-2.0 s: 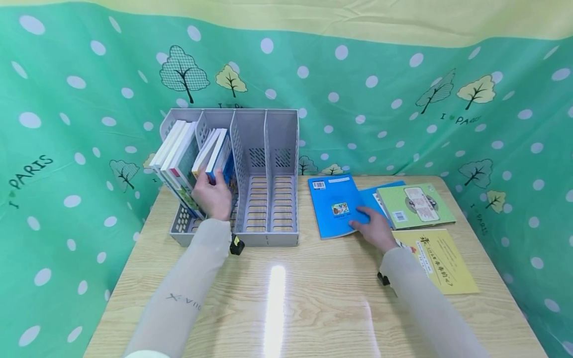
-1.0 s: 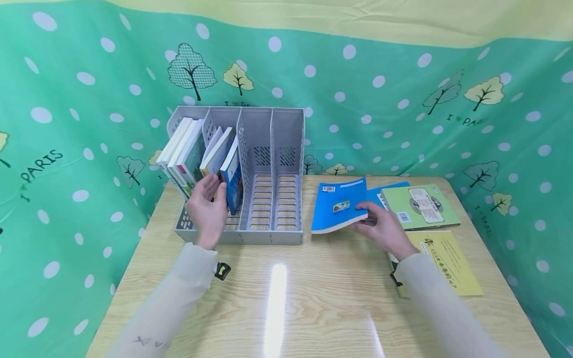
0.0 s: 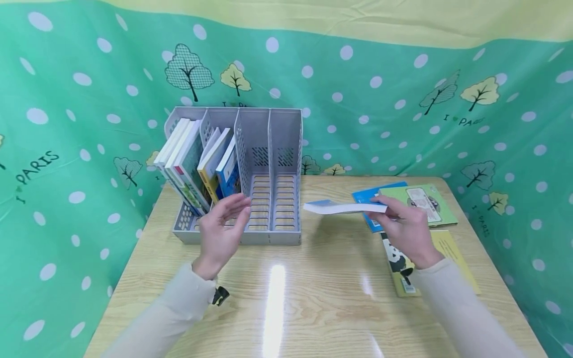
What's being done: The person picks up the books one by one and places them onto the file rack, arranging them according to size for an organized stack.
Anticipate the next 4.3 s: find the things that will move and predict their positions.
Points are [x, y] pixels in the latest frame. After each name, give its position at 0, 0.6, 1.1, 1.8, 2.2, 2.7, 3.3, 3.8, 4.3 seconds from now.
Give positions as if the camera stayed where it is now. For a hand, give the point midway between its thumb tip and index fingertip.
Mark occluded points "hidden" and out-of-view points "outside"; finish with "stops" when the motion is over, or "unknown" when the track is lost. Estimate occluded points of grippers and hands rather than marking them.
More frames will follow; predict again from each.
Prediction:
blue paperback with cartoon cover: [344, 208] [348, 219] [341, 238] [330, 250] [324, 255] [318, 255] [283, 233] [240, 204] [220, 188]
left hand: [243, 204] [268, 219] [288, 231] [300, 247] [298, 258] [292, 256] [255, 232] [205, 200] [183, 183]
right hand: [369, 210] [375, 221] [373, 236] [361, 246] [354, 251] [348, 250] [367, 225] [395, 207] [415, 206]

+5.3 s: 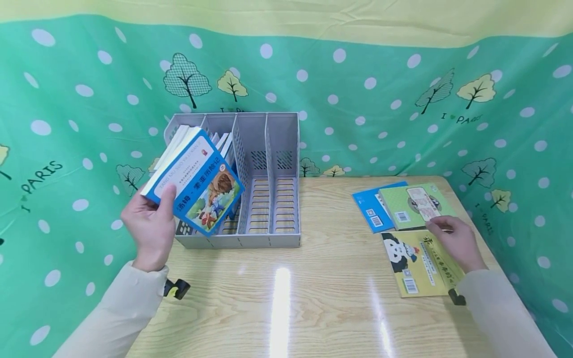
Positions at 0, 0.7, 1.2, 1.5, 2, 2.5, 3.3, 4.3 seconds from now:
blue paperback with cartoon cover: [196, 182] [199, 176] [208, 169] [213, 168] [220, 168] [223, 170] stops
left hand: [161, 179] [169, 169] [186, 165] [192, 164] [205, 166] [211, 169] [217, 167] [220, 183]
right hand: [430, 222] [425, 234] [421, 240] [422, 240] [434, 244] [438, 251] [444, 251] [447, 256]

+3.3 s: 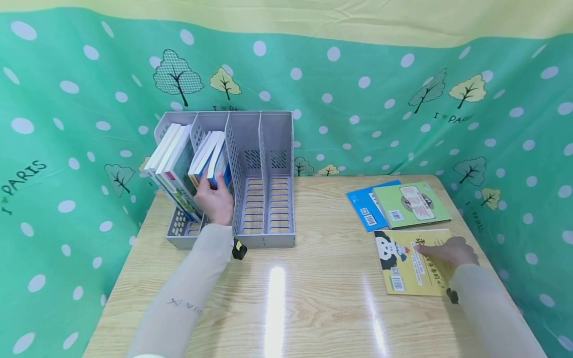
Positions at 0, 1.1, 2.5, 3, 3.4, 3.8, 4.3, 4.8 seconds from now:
yellow picture book: [419, 262] [416, 263] [403, 252] [390, 250] [377, 250] [361, 251] [349, 241] [343, 239]
left hand: [210, 167] [213, 183] [227, 210] [260, 227] [287, 233] [310, 236] [302, 230] [304, 234]
right hand: [437, 249] [440, 253] [431, 225] [415, 220] [401, 221] [384, 227] [383, 218] [374, 215]

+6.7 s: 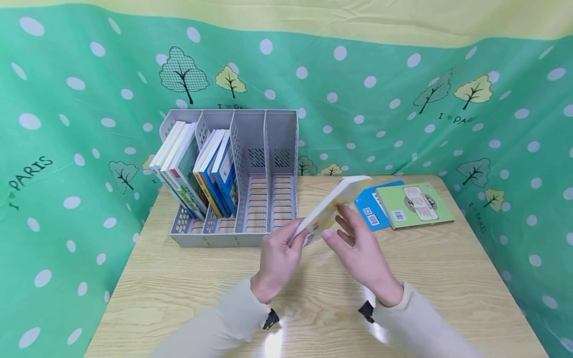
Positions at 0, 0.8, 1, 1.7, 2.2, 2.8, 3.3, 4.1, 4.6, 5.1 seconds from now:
yellow picture book: [329, 209] [344, 208] [345, 208] [343, 229] [342, 232] [330, 246] [317, 244] [278, 222] [231, 194] [215, 179]
left hand: [306, 227] [330, 243] [338, 250] [290, 209] [286, 200] [291, 222] [285, 229] [240, 219] [191, 195] [179, 179]
right hand: [331, 217] [342, 216] [352, 217] [369, 221] [370, 222] [358, 230] [343, 236] [365, 206] [404, 194] unknown

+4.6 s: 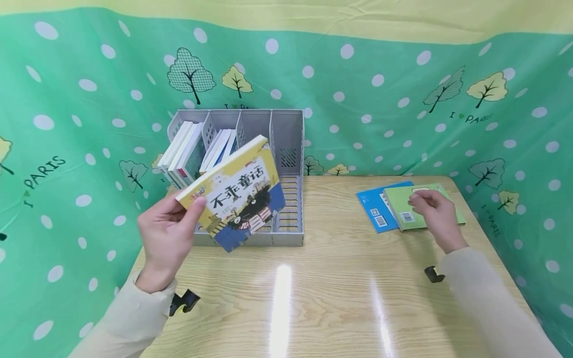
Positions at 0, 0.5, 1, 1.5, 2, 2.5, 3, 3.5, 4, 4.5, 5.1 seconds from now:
yellow picture book: [235, 194] [220, 179] [232, 168] [247, 166] [253, 165] [251, 165] [250, 165] [252, 169] stops
light green book: [423, 207] [423, 207] [423, 206] [424, 205] [426, 204] [426, 204] [427, 204] [428, 204] [428, 205] [422, 204] [409, 199]
left hand: [196, 195] [184, 179] [205, 170] [230, 174] [239, 171] [238, 171] [238, 173] [243, 185] [237, 194] [236, 199] [247, 203]

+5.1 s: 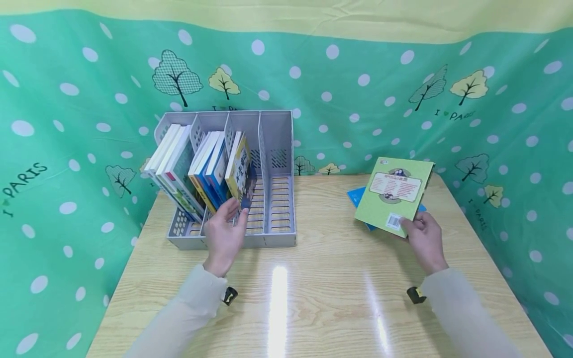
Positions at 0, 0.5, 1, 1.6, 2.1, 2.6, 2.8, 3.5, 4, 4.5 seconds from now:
light green book: [394, 196] [379, 196] [365, 201] [353, 204] [335, 210] [326, 211] [322, 213] [316, 216] [311, 217] [298, 215]
left hand: [237, 205] [253, 206] [275, 209] [297, 213] [317, 212] [312, 213] [306, 211] [295, 218] [285, 220] [271, 215]
right hand: [405, 218] [395, 221] [385, 230] [377, 235] [366, 244] [354, 244] [349, 244] [331, 252] [323, 257] [337, 245]

